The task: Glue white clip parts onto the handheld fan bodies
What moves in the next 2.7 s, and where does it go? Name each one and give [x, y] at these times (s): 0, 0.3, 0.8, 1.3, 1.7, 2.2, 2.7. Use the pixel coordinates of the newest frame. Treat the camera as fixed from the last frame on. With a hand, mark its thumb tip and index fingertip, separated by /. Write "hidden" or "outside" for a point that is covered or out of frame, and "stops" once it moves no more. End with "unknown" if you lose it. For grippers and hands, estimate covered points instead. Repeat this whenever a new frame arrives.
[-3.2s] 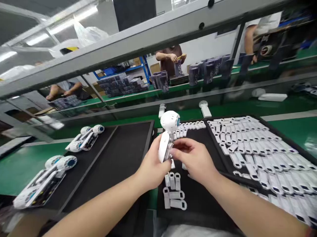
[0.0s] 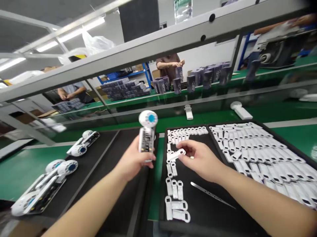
white handheld fan body: [147, 136] [176, 142] [176, 138] [167, 137] [171, 143] [162, 138] [155, 141]
white padded tool with black handle: [196, 167] [196, 167] [196, 167] [256, 164] [213, 171] [213, 181] [213, 176]
white plastic clip: [176, 155] [179, 158] [176, 152] [169, 144] [172, 152] [162, 145] [157, 151]
left hand: [154, 157]/[150, 139] [185, 168]/[174, 140] [181, 163]/[174, 139] [175, 156]/[170, 143] [180, 169]/[174, 148] [167, 146]/[167, 146] [160, 140]/[166, 143]
right hand: [179, 155]/[175, 149] [178, 156]/[182, 150] [188, 165]/[187, 149] [224, 167]/[216, 175] [212, 176]/[208, 184] [210, 182]/[211, 192] [213, 179]/[219, 184]

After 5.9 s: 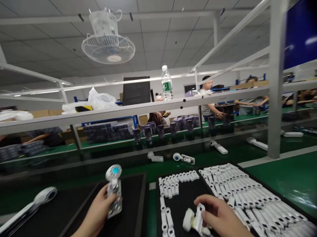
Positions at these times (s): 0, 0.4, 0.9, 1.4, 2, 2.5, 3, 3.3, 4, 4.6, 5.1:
white handheld fan body: [114, 190] [189, 175] [178, 178] [153, 174] [162, 175] [171, 181] [169, 178] [168, 179] [166, 176] [169, 186] [191, 212]
white padded tool with black handle: [204, 230] [204, 230] hidden hidden [207, 223] [209, 214] [199, 213] [233, 228] [209, 227] [205, 208] [205, 208]
metal tweezers: outside outside outside outside outside outside outside outside outside outside [194, 185]
white plastic clip: [199, 217] [188, 201] [183, 203] [166, 181] [170, 190] [176, 195] [174, 194] [174, 192] [171, 194] [173, 209] outside
left hand: [122, 194]/[115, 185] [184, 212]/[182, 179] [190, 225]/[178, 184] [170, 194]/[168, 176] [175, 204]/[173, 184] [181, 207]/[180, 193] [180, 206]/[178, 193] [181, 207]/[178, 195] [173, 191]/[175, 192] [177, 191]/[181, 205] outside/[197, 236]
right hand: [202, 217]/[194, 208] [187, 197]/[192, 196] [183, 200]/[183, 197] unknown

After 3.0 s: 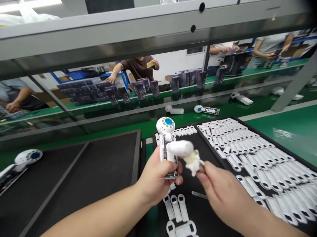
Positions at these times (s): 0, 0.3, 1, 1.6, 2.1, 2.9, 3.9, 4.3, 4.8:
white handheld fan body: [168, 147] [168, 146] [166, 143] [170, 152] [191, 172] [187, 165] [183, 163] [185, 165] [189, 167]
white padded tool with black handle: [199, 169] [247, 186] [210, 180] [204, 161] stops
metal tweezers: [201, 195] [201, 195] [201, 195] [201, 197] [193, 142] [194, 178] [194, 174] [192, 178] [195, 181]
white plastic clip: [170, 154] [171, 152] [167, 155] [168, 166] [190, 188] [188, 179] [184, 175] [186, 179] [190, 181]
left hand: [179, 167]/[176, 152] [180, 169]/[176, 154] [171, 154]/[172, 152] [174, 150]/[178, 161] [196, 199]/[194, 185] [193, 180]/[191, 180] [190, 179]/[187, 175] [191, 180]/[190, 175] [194, 185]/[191, 182]
right hand: [201, 171]/[204, 182] [206, 172]/[207, 182] [207, 181]/[212, 193] [212, 201]/[205, 205] [196, 143]/[191, 143] [212, 183]/[213, 192] [206, 175]/[207, 181] [213, 187]/[209, 191] [219, 194]/[211, 196]

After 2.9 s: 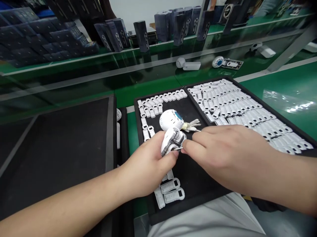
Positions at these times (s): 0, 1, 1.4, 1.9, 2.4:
white handheld fan body: [171, 134] [167, 131] [170, 133] [174, 135] [176, 140]
metal tweezers: [180, 149] [180, 144] [178, 149] [182, 152] [182, 156]
white plastic clip: [172, 149] [168, 144] [170, 148] [174, 151] [176, 155]
left hand: [178, 150]/[176, 149] [175, 148]/[171, 144] [176, 150]/[175, 144] [179, 154]/[176, 151] [179, 158]/[179, 156]
right hand: [202, 151]/[201, 160] [194, 142]/[194, 148] [201, 155]/[196, 159] [209, 162]/[199, 164] [206, 168]/[198, 172]

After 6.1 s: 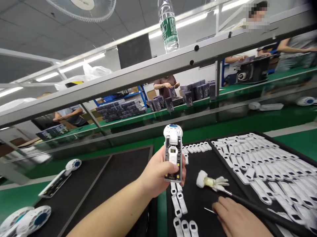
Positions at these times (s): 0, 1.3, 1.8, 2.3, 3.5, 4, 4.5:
white handheld fan body: [173, 152] [160, 137] stops
white handheld fan body: [61, 178] hidden hidden [120, 141] [194, 156] [175, 153] [172, 149]
white padded tool with black handle: [238, 199] [238, 199] [238, 199] [238, 199] [238, 199] [307, 196] hidden
metal tweezers: [212, 211] [222, 216] stops
white plastic clip: hidden hidden [191, 168] [218, 187] [197, 173] [182, 159] [182, 162]
right hand: [228, 214]/[217, 215] [184, 164]/[184, 160] [203, 165]/[194, 167] [222, 185]/[215, 178] [208, 184]/[209, 165] [263, 197]/[243, 198] unknown

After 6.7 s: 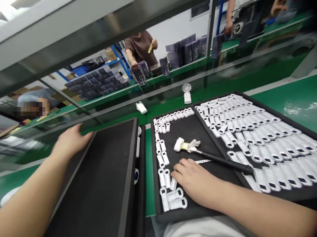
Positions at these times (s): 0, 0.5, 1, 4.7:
white handheld fan body: hidden hidden [107, 143] [142, 109]
white plastic clip: [174, 182] [176, 172] [179, 164] hidden
right hand: [183, 180]/[174, 178] [183, 172]/[175, 167] [182, 163]/[177, 156] [177, 160]/[173, 164]

